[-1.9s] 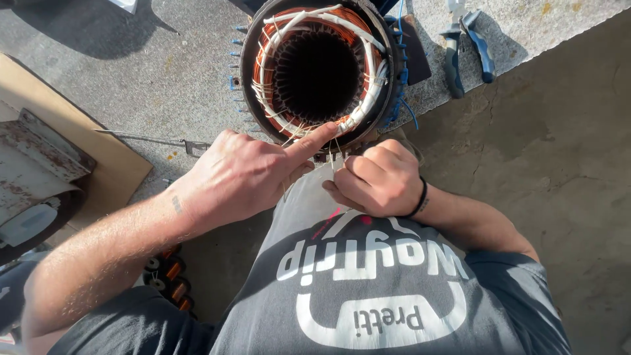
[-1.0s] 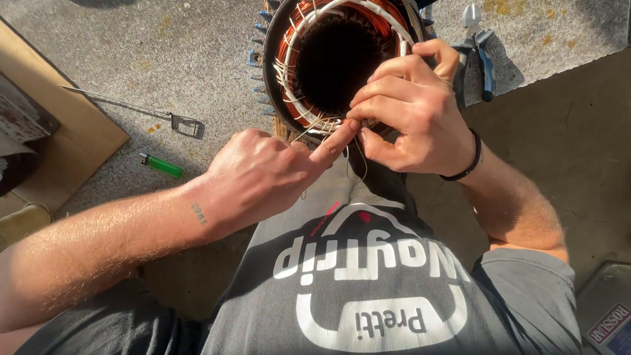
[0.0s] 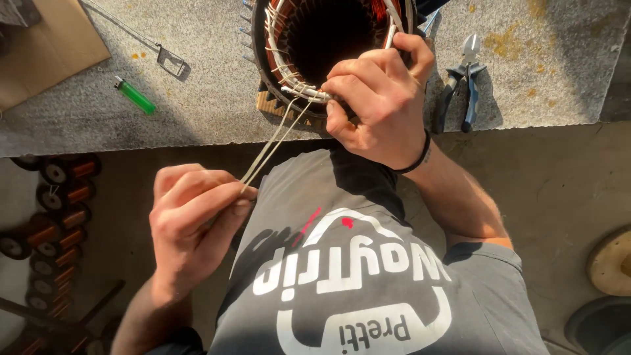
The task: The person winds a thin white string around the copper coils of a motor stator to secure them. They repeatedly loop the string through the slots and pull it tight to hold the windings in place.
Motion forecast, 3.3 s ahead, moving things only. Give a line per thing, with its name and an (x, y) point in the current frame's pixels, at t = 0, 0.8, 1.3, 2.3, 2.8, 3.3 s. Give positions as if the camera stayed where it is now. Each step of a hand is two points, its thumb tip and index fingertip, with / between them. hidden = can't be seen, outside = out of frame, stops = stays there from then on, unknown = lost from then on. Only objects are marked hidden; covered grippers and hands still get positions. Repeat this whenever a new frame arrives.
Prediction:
thin white string: (271, 146) (314, 148) (297, 141) (221, 118) (216, 136) (244, 113)
left hand: (253, 202)/(246, 195) (295, 197)/(284, 197) (284, 212)/(274, 206) (186, 198)/(173, 175) (282, 82)/(303, 71) (283, 117)/(302, 108)
right hand: (337, 100)/(335, 92) (338, 85)/(339, 74) (302, 124)/(303, 99) (258, 158)/(282, 159) (230, 156)/(255, 166) (283, 138)/(303, 157)

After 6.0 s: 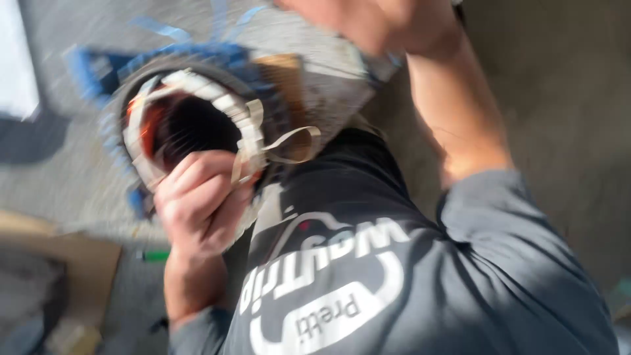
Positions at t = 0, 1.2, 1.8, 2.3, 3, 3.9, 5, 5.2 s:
thin white string: (294, 145) (264, 214) (269, 195) (284, 173) (292, 167) (289, 168) (289, 162) (290, 158)
left hand: (247, 186)/(242, 178) (282, 149)/(248, 151) (273, 162)/(254, 158) (250, 162)/(242, 149) (251, 162)/(245, 154) (238, 142)/(230, 136) (244, 140)/(240, 127) (244, 142)/(241, 131)

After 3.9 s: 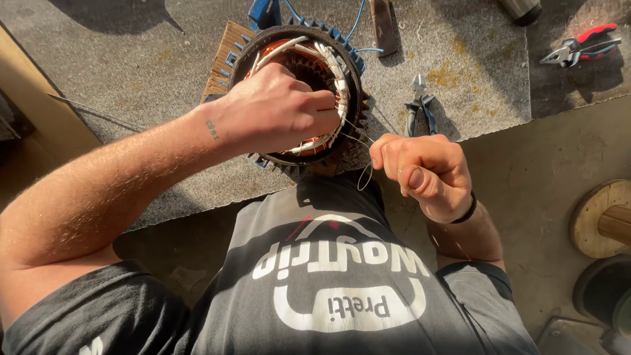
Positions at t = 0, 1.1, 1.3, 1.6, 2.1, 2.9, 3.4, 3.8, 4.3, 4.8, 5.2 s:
thin white string: (367, 158) (371, 153) (372, 152) (373, 150) (372, 150) (375, 161) (385, 163) (381, 152) (380, 149) (371, 133) (369, 137)
left hand: (315, 124)/(315, 115) (319, 126)/(325, 116) (319, 127)/(324, 118) (318, 133)/(324, 123) (322, 140)/(320, 126) (323, 135)/(324, 121) (321, 131)/(319, 119) (318, 128)/(315, 119) (319, 139)/(322, 133) (321, 145)/(308, 130) (306, 177)/(307, 168)
right hand: (419, 180)/(415, 191) (418, 177)/(415, 187) (419, 179)/(415, 188) (422, 177)/(416, 187) (421, 176)/(419, 186) (408, 179)/(410, 185) (416, 170)/(413, 179) (416, 168)/(416, 177) (417, 163)/(416, 174) (409, 165)/(407, 173) (409, 176)/(408, 178)

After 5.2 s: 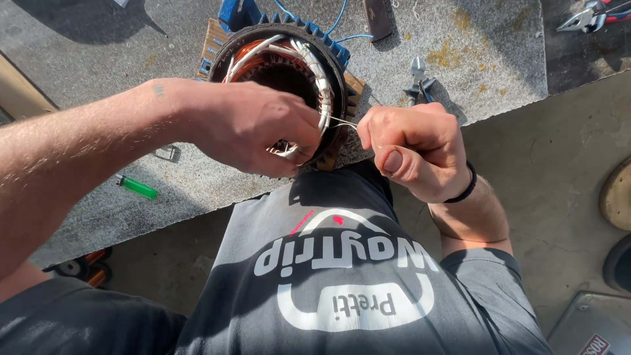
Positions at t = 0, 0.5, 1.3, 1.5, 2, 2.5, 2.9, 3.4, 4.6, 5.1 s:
thin white string: (347, 124) (333, 132) (344, 120) (338, 118) (329, 112) (350, 108) (306, 105) (344, 140) (313, 158) (319, 191)
blue motor stator with copper coils: (278, 94) (278, 94) (278, 94) (278, 94) (268, 84) (271, 86) (279, 85) (292, 90) (288, 92) (285, 95)
left hand: (290, 170)/(291, 161) (311, 104)/(309, 86) (278, 116)/(312, 95) (275, 99)/(310, 91) (312, 107)/(339, 83) (323, 102)/(351, 86) (336, 94)/(364, 78) (341, 100)/(365, 81) (326, 104)/(355, 95) (328, 103)/(357, 92)
right hand: (389, 163)/(393, 166) (360, 199)/(383, 187) (397, 198)/(425, 193) (379, 201)/(416, 196) (363, 186)/(415, 191) (401, 161)/(415, 162) (306, 131)/(331, 118) (358, 169)/(361, 176) (296, 179)/(339, 162) (334, 184)/(331, 188)

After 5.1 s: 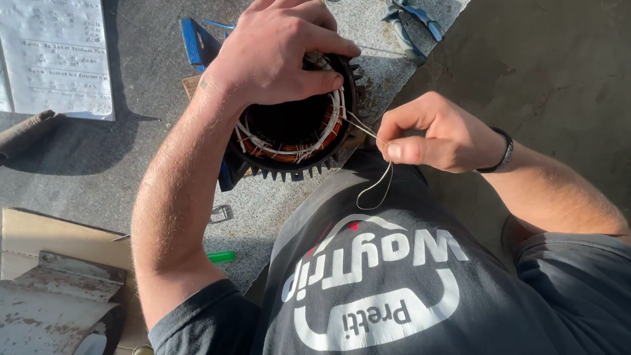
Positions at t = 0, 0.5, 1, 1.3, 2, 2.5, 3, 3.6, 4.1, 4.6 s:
thin white string: (383, 168) (367, 117) (383, 105) (267, 97) (407, 163) (370, 129) (308, 132) (372, 106) (352, 129) (355, 175)
blue motor stator with copper coils: (291, 106) (292, 105) (290, 111) (291, 108) (283, 102) (273, 97) (276, 120) stops
left hand: (332, 81)/(350, 48) (332, 81)/(349, 50) (332, 81)/(354, 51) (327, 91)/(345, 56) (329, 77)/(331, 42) (320, 65)/(331, 42) (338, 143)/(340, 125) (319, 139)/(318, 156) (342, 153)/(338, 156) (353, 159)/(337, 160)
right hand: (393, 152)/(391, 156) (341, 190)/(359, 156) (395, 121)/(373, 135) (288, 86)/(304, 127) (322, 114)/(330, 137) (325, 132)/(334, 145) (304, 142)/(313, 153) (405, 133)/(429, 86) (376, 147)/(378, 127) (452, 182)/(437, 190)

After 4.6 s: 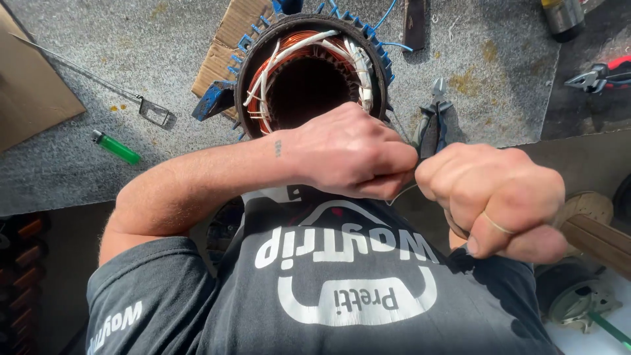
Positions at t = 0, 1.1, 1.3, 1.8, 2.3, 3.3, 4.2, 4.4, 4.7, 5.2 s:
thin white string: (409, 187) (372, 186) (359, 189) (379, 183) (377, 183) (375, 178) (345, 179) (351, 165) (324, 176) (283, 179)
left hand: (396, 176)/(383, 165) (369, 152)/(356, 139) (376, 161)/(368, 140) (337, 140)/(359, 105) (325, 133)/(317, 128) (324, 140)/(327, 125) (324, 163)/(329, 150) (329, 188)/(318, 175) (299, 134)/(297, 134) (313, 195)/(276, 95)
right hand: (535, 242)/(480, 243) (369, 134)/(379, 115) (361, 142)/(371, 130) (355, 153)/(360, 140) (347, 158)/(355, 144) (349, 152)/(355, 141) (348, 174)/(360, 152) (345, 183)/(361, 146) (343, 183)/(355, 143) (338, 179)/(357, 141)

